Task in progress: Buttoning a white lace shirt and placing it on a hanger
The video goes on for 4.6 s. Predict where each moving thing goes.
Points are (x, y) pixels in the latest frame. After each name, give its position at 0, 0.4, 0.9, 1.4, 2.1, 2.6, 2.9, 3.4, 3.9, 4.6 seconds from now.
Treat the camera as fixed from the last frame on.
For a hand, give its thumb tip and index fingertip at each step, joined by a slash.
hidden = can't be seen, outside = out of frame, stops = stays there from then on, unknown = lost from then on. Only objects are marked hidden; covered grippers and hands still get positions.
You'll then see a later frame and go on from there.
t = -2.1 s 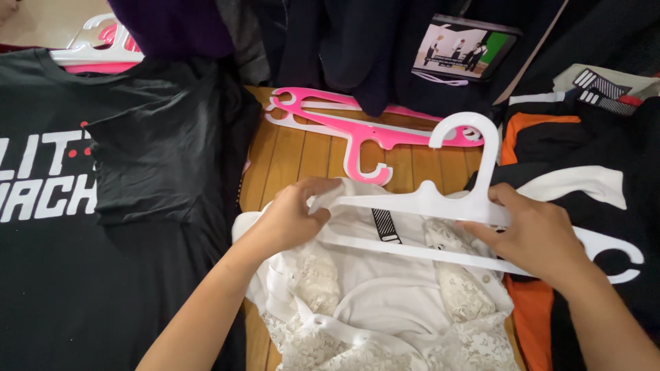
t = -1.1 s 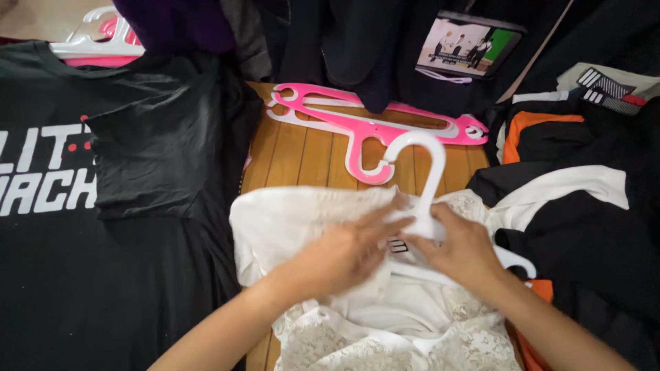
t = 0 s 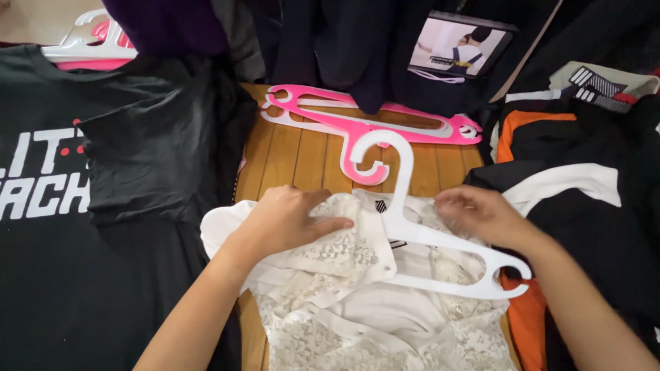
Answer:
white plastic hanger: (392, 229) (380, 226) (375, 218) (365, 195) (346, 172) (372, 201) (368, 184) (366, 185) (386, 182) (392, 196)
white lace shirt: (371, 294) (366, 291) (362, 284) (361, 282) (365, 272) (368, 283) (368, 277) (369, 278) stops
left hand: (348, 229)/(325, 207) (334, 225)/(313, 209) (335, 219)/(278, 209) (325, 202)/(298, 190) (306, 182)/(259, 196) (330, 205)/(304, 185) (330, 194)/(281, 200) (327, 194)/(281, 199) (339, 197)/(308, 195) (345, 207)/(313, 202)
right hand: (445, 212)/(435, 195) (434, 222)/(430, 216) (481, 175)/(480, 174) (485, 211)/(484, 188) (529, 170)/(525, 165) (524, 167)/(524, 165) (541, 172)/(539, 167) (517, 208)/(516, 193) (464, 227)/(458, 201) (449, 204)/(443, 198)

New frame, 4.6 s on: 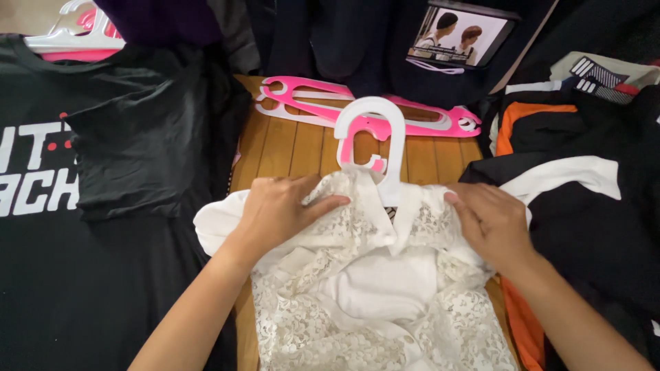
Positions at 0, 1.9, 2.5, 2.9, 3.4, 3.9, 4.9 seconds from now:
white plastic hanger: (390, 192) (343, 162) (391, 173) (435, 137) (435, 137) (434, 148) (449, 140)
white lace shirt: (371, 273) (368, 266) (376, 268) (379, 236) (379, 240) (380, 247) (374, 243)
left hand: (342, 203)/(310, 198) (372, 164)/(400, 145) (393, 208)/(415, 186) (338, 224)/(328, 191) (338, 216)/(323, 219) (240, 176)/(241, 171) (252, 238)/(264, 220)

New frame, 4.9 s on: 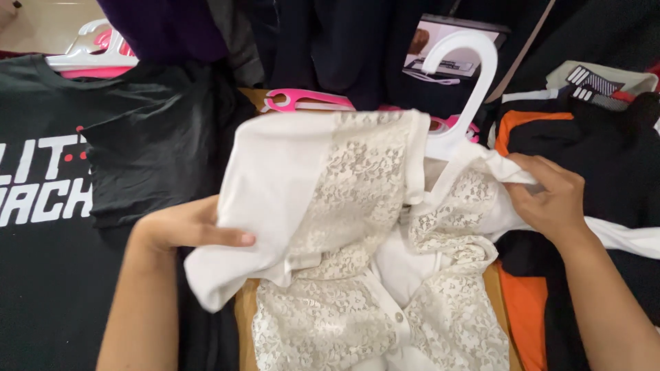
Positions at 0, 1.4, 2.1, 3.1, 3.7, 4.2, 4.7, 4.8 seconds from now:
white plastic hanger: (444, 147) (370, 155) (365, 159) stops
left hand: (255, 242)/(266, 225) (265, 152)/(261, 164) (348, 255)/(342, 236) (329, 205)/(328, 205) (375, 216)/(373, 211) stops
right hand: (510, 173)/(508, 157) (484, 168)/(485, 156) (415, 243)/(410, 227) (390, 246)/(386, 243) (380, 217)/(383, 207) (384, 211)/(377, 200) (386, 212)/(382, 204) (388, 208)/(384, 203)

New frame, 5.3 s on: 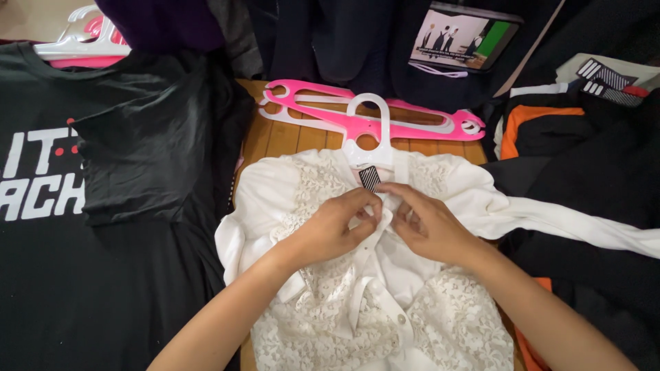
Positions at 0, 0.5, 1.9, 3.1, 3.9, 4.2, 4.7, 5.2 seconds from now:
left hand: (378, 221)/(380, 213) (356, 191)/(354, 177) (345, 168)/(346, 167) (374, 199)/(378, 193) (377, 204)/(376, 195) (375, 203)/(375, 195) (380, 200)/(383, 205) (368, 215)/(364, 217)
right hand: (396, 219)/(383, 191) (428, 191)/(421, 177) (386, 197)/(385, 184) (385, 201)/(385, 190) (386, 202)/(379, 199) (388, 203)/(383, 202) (389, 200)/(382, 195) (381, 211)/(385, 209)

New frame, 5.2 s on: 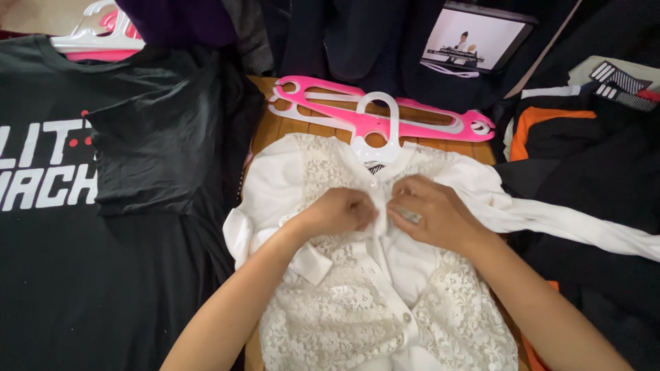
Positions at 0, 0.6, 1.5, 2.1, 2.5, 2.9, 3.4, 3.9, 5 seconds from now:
left hand: (376, 212)/(373, 214) (376, 227)/(372, 218) (358, 212)/(356, 208) (358, 207)/(354, 205) (374, 212)/(367, 208) (380, 202)/(375, 197) (382, 197)/(384, 193) (378, 203)/(381, 200) (374, 202)/(381, 204)
right hand: (391, 209)/(394, 207) (387, 195)/(380, 191) (385, 208)/(382, 198) (389, 207)/(386, 202) (390, 204)/(390, 201) (390, 211)/(388, 202) (394, 197)/(396, 186) (389, 203)/(381, 195) (391, 206)/(384, 204)

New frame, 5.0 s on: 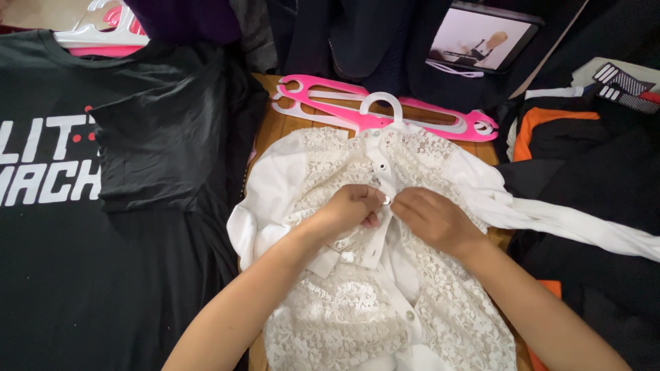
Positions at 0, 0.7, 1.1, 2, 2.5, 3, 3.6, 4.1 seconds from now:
left hand: (378, 201)/(385, 203) (380, 254)/(367, 243) (365, 252)/(362, 250) (380, 262)/(373, 255) (386, 262)/(378, 255) (389, 251)/(388, 243) (396, 248)/(395, 239) (393, 247)/(398, 240)
right hand: (396, 205)/(389, 203) (408, 253)/(408, 237) (423, 238)/(415, 234) (398, 263)/(403, 261) (403, 266)/(406, 263) (398, 254)/(394, 254) (405, 246)/(401, 252) (407, 247)/(400, 255)

